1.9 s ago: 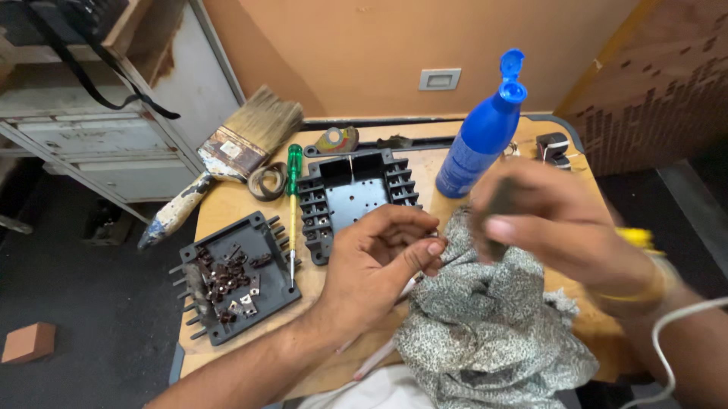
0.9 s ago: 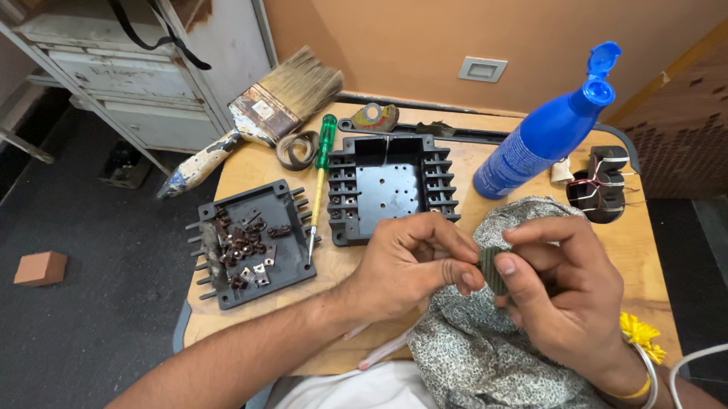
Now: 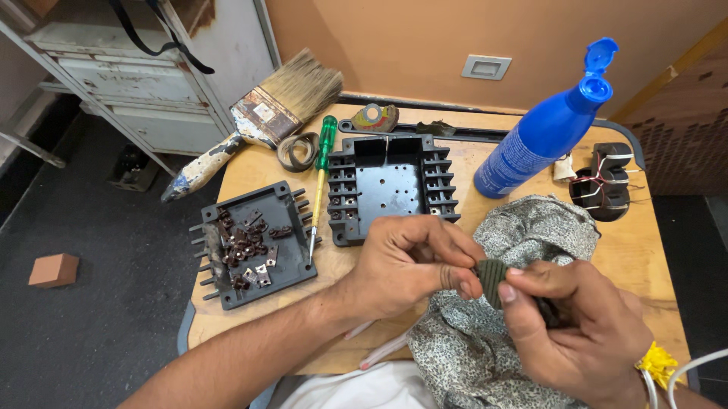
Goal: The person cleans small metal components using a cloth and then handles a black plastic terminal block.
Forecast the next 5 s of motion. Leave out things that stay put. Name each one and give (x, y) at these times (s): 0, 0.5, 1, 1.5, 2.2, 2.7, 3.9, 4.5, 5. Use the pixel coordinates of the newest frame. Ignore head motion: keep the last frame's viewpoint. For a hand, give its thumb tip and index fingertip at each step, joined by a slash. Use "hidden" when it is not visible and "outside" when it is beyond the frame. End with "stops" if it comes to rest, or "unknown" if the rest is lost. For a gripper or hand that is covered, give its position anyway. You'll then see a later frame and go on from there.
dark green ribbed scouring pad: (493, 281) (493, 283) (497, 261) (490, 265) (490, 271) (487, 268) (538, 259) (497, 281) (490, 260)
small metal contact piece: (474, 270) (475, 275) (482, 271) (475, 256) (476, 256) (474, 254) (487, 267) (480, 265) (477, 264)
left hand: (464, 274)/(457, 264) (467, 281)/(455, 274) (472, 281)/(458, 272) (466, 264)/(459, 254) (465, 260)/(461, 253) (468, 259)/(462, 249) (450, 256)/(455, 250) (472, 277)/(473, 266) (469, 272)/(472, 262)
right hand: (507, 289)/(523, 279) (507, 282)/(525, 280) (516, 265)/(528, 256) (509, 264)/(521, 254) (507, 269)/(524, 262) (500, 267)/(515, 261) (566, 252)/(553, 224) (517, 267)/(529, 249) (511, 255)/(523, 243)

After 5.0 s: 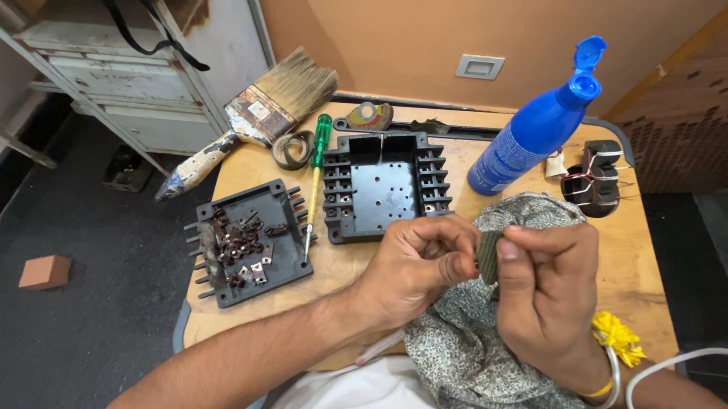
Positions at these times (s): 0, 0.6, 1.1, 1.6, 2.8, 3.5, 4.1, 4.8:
dark green ribbed scouring pad: (488, 256) (480, 249) (487, 233) (483, 232) (517, 256) (501, 248) (487, 251) (486, 241)
small metal contact piece: (475, 259) hidden hidden (468, 238) (473, 248) (473, 259) (475, 256) hidden
left hand: (468, 267)/(470, 257) (457, 236)/(462, 240) (463, 237)/(465, 239) (456, 232)/(464, 236) (453, 236)/(470, 241) (456, 247)/(468, 239) (474, 259)/(474, 250) (466, 251)/(471, 249)
right hand: (509, 250)/(520, 238) (498, 246)/(514, 233) (507, 230)/(528, 222) (499, 227)/(520, 220) (481, 252)/(488, 231) (507, 248)/(518, 224) (502, 244)/(512, 235) (500, 238)/(516, 227)

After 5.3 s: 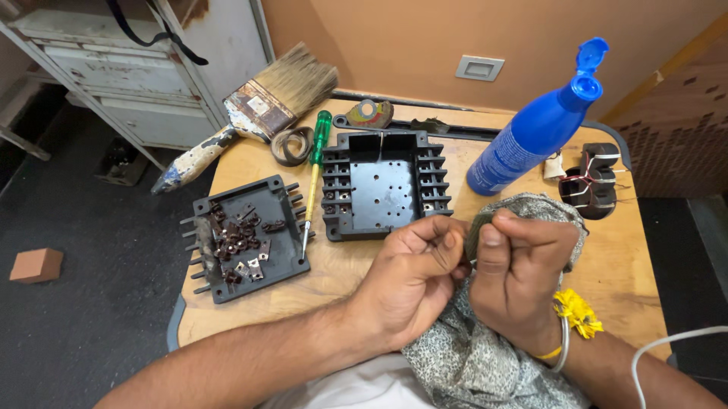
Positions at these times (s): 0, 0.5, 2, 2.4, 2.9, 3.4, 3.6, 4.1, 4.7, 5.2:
dark green ribbed scouring pad: (475, 236) (474, 235) (518, 258) (483, 253) (481, 258) (483, 244) (478, 245) (472, 259) (513, 258) (529, 255)
small metal contact piece: hidden hidden (482, 253) (469, 247) (467, 241) hidden hidden hidden (472, 249) (480, 239)
left hand: (453, 236)/(463, 237) (453, 234)/(462, 239) (468, 254)/(475, 249) (463, 249)/(469, 245) (459, 244)/(459, 241) (461, 239)/(468, 239) (456, 241)/(467, 240) (450, 233)/(462, 234) (453, 243)/(473, 246) (461, 251)/(469, 238)
right hand: (490, 234)/(513, 223) (490, 232)/(512, 222) (486, 254)/(497, 243) (503, 246)/(513, 233) (498, 250)/(505, 241) (503, 245)/(521, 235) (498, 242)/(512, 229) (489, 257)/(498, 246) (481, 253)/(489, 235) (489, 239)/(497, 231)

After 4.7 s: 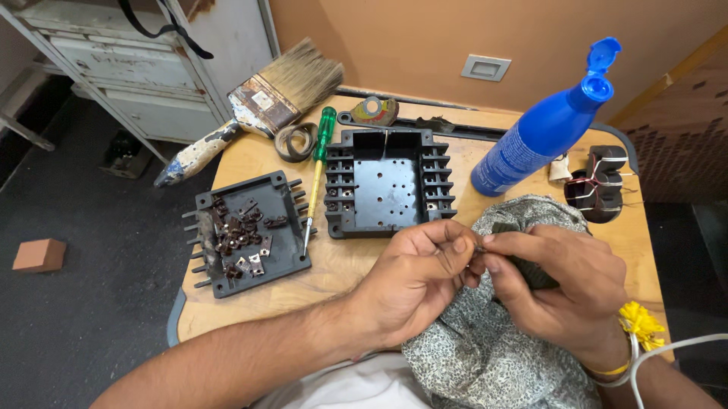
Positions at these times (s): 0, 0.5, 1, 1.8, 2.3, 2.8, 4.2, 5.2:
dark green ribbed scouring pad: (521, 259) (536, 256) (515, 249) (488, 251) (500, 260) (491, 230) (519, 223) (509, 223)
small metal contact piece: (479, 249) (486, 239) (477, 239) (478, 249) (478, 256) (492, 258) hidden (492, 203)
left hand: (460, 242)/(479, 245) (467, 250)/(475, 237) (475, 255)/(478, 230) (472, 255)/(481, 233) (468, 244)/(478, 246) (481, 251)/(486, 256) (497, 221)/(506, 232) (480, 206)/(481, 198)
right hand: (488, 253)/(496, 235) (496, 239)/(504, 231) (492, 244)/(483, 237) (505, 239)/(508, 229) (518, 238)/(517, 227) (513, 212)/(521, 203) (545, 205)/(543, 188) (531, 206)/(531, 193)

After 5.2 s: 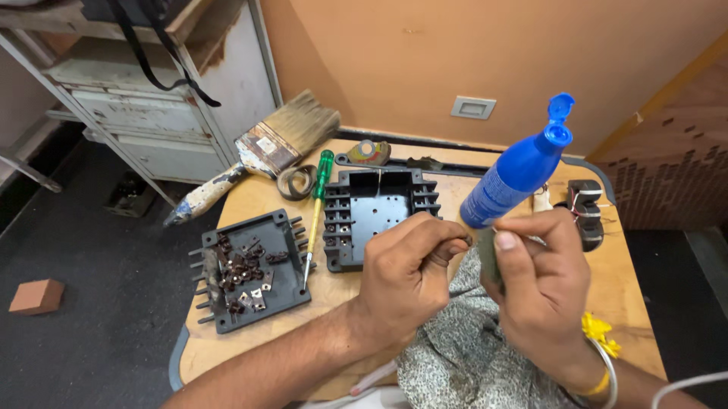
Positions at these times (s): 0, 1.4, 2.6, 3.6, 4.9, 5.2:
dark green ribbed scouring pad: (488, 257) (484, 245) (478, 239) (478, 265) (481, 251) (476, 255)
left hand: (460, 242)/(460, 235) (447, 245)/(459, 230) (452, 257)/(466, 243) (461, 250)/(469, 241) (468, 265)/(477, 274) (470, 264)/(478, 274)
right hand: (506, 241)/(506, 230) (501, 233)/(511, 225) (495, 224)/(506, 219) (494, 251)/(504, 240) (496, 231)/(496, 224) (491, 234)/(495, 220)

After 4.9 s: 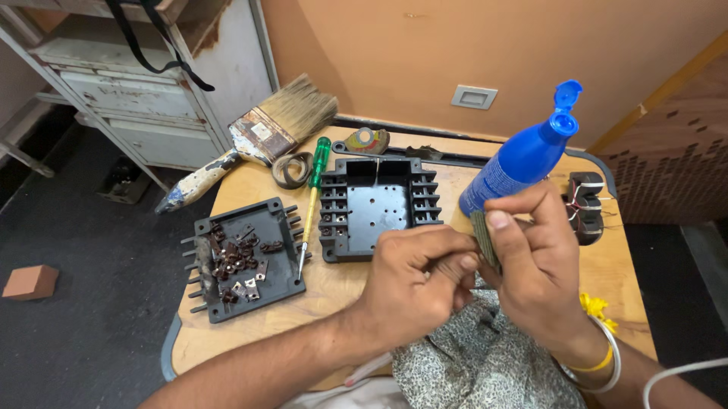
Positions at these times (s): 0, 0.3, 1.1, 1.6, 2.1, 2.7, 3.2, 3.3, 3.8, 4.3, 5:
dark green ribbed scouring pad: (483, 240) (478, 244) (478, 250) (468, 247) (466, 230) (474, 239) (472, 242) (475, 244) (470, 233) (495, 238) (483, 231)
left hand: (470, 254)/(480, 263) (472, 253)/(480, 263) (471, 255)/(477, 275) (465, 248)/(479, 262) (473, 267)/(475, 284) (461, 245)/(472, 254) (462, 236)/(467, 262) (458, 242)/(465, 266) (474, 258)/(467, 272) (466, 229)/(472, 246) (467, 235)/(461, 241)
right hand: (500, 219)/(500, 212) (495, 222)/(499, 208) (493, 232)/(514, 225) (479, 233)/(489, 224) (483, 215)/(492, 207) (485, 225)/(494, 217) (483, 229)/(490, 219) (484, 230)/(497, 222) (478, 217)/(498, 214) (513, 226)/(521, 214) (499, 222)/(509, 217)

